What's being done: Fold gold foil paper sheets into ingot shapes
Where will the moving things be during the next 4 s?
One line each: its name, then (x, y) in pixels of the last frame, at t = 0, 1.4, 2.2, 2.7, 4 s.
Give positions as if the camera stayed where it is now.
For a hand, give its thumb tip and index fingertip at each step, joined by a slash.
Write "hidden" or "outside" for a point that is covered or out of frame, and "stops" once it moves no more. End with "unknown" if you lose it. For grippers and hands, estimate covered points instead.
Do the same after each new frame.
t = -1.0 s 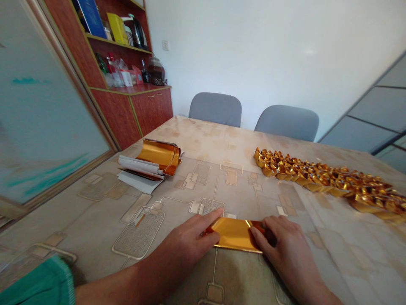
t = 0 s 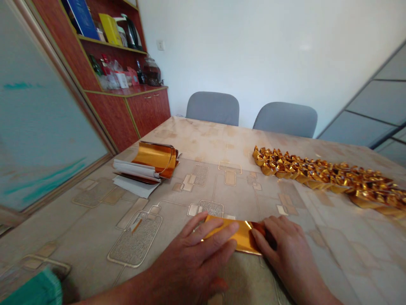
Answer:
left hand: (223, 276)/(233, 246) outside/(239, 252) outside/(238, 252) (203, 304)/(221, 248) (204, 278)/(212, 258)
right hand: (254, 229)/(259, 240) (256, 230)/(258, 237) (254, 272)/(242, 258) (264, 271)/(252, 260) (278, 281)/(266, 261)

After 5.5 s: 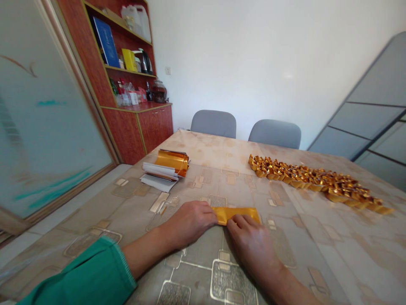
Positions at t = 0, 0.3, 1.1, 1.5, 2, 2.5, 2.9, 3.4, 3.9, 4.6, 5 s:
left hand: (218, 224)/(217, 228) (215, 218)/(217, 221) (218, 214)/(214, 213) (216, 215)/(212, 212) (225, 224)/(228, 224) (223, 259)/(232, 230) (226, 222)/(220, 226) (228, 214)/(221, 218) (222, 203)/(218, 206) (218, 205)/(219, 209) (227, 212)/(229, 216)
right hand: (234, 228)/(231, 234) (233, 225)/(231, 233) (235, 223)/(235, 231) (235, 224)/(234, 229) (233, 223)/(229, 221) (233, 223)/(229, 216) (230, 229)/(229, 223) (234, 218)/(236, 226) (242, 211)/(243, 221) (242, 215)/(243, 224) (235, 225)/(229, 223)

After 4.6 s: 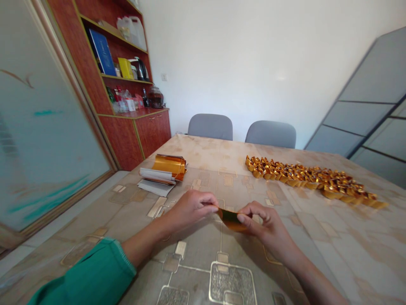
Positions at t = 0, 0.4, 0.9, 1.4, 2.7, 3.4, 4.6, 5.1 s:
gold foil paper sheet: (232, 219) (236, 221) (229, 233) (220, 241) (216, 224) (213, 233) stops
left hand: (215, 206)/(217, 211) (224, 213)/(226, 217) (217, 212)/(220, 220) (220, 214)/(226, 225) (203, 233)/(206, 240) (198, 261)/(210, 257) (201, 301)/(212, 254) outside/(214, 254)
right hand: (238, 215)/(240, 224) (232, 226)/(226, 224) (236, 245)/(233, 250) (230, 245)/(227, 251) (233, 244)/(220, 230) (218, 250)/(219, 252) (212, 238)/(219, 240) (220, 239)/(220, 235)

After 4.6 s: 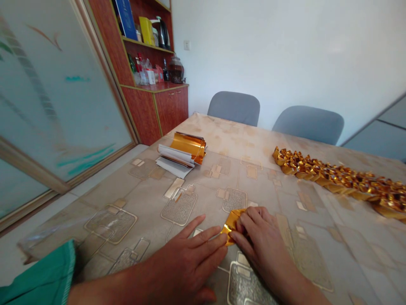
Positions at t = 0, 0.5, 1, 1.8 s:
left hand: (218, 301)/(232, 252) (214, 302)/(233, 252) (231, 250)/(227, 250) (232, 241)/(235, 229)
right hand: (230, 232)/(239, 236) (239, 234)/(240, 231) (245, 231)/(237, 226) (248, 231)/(247, 208)

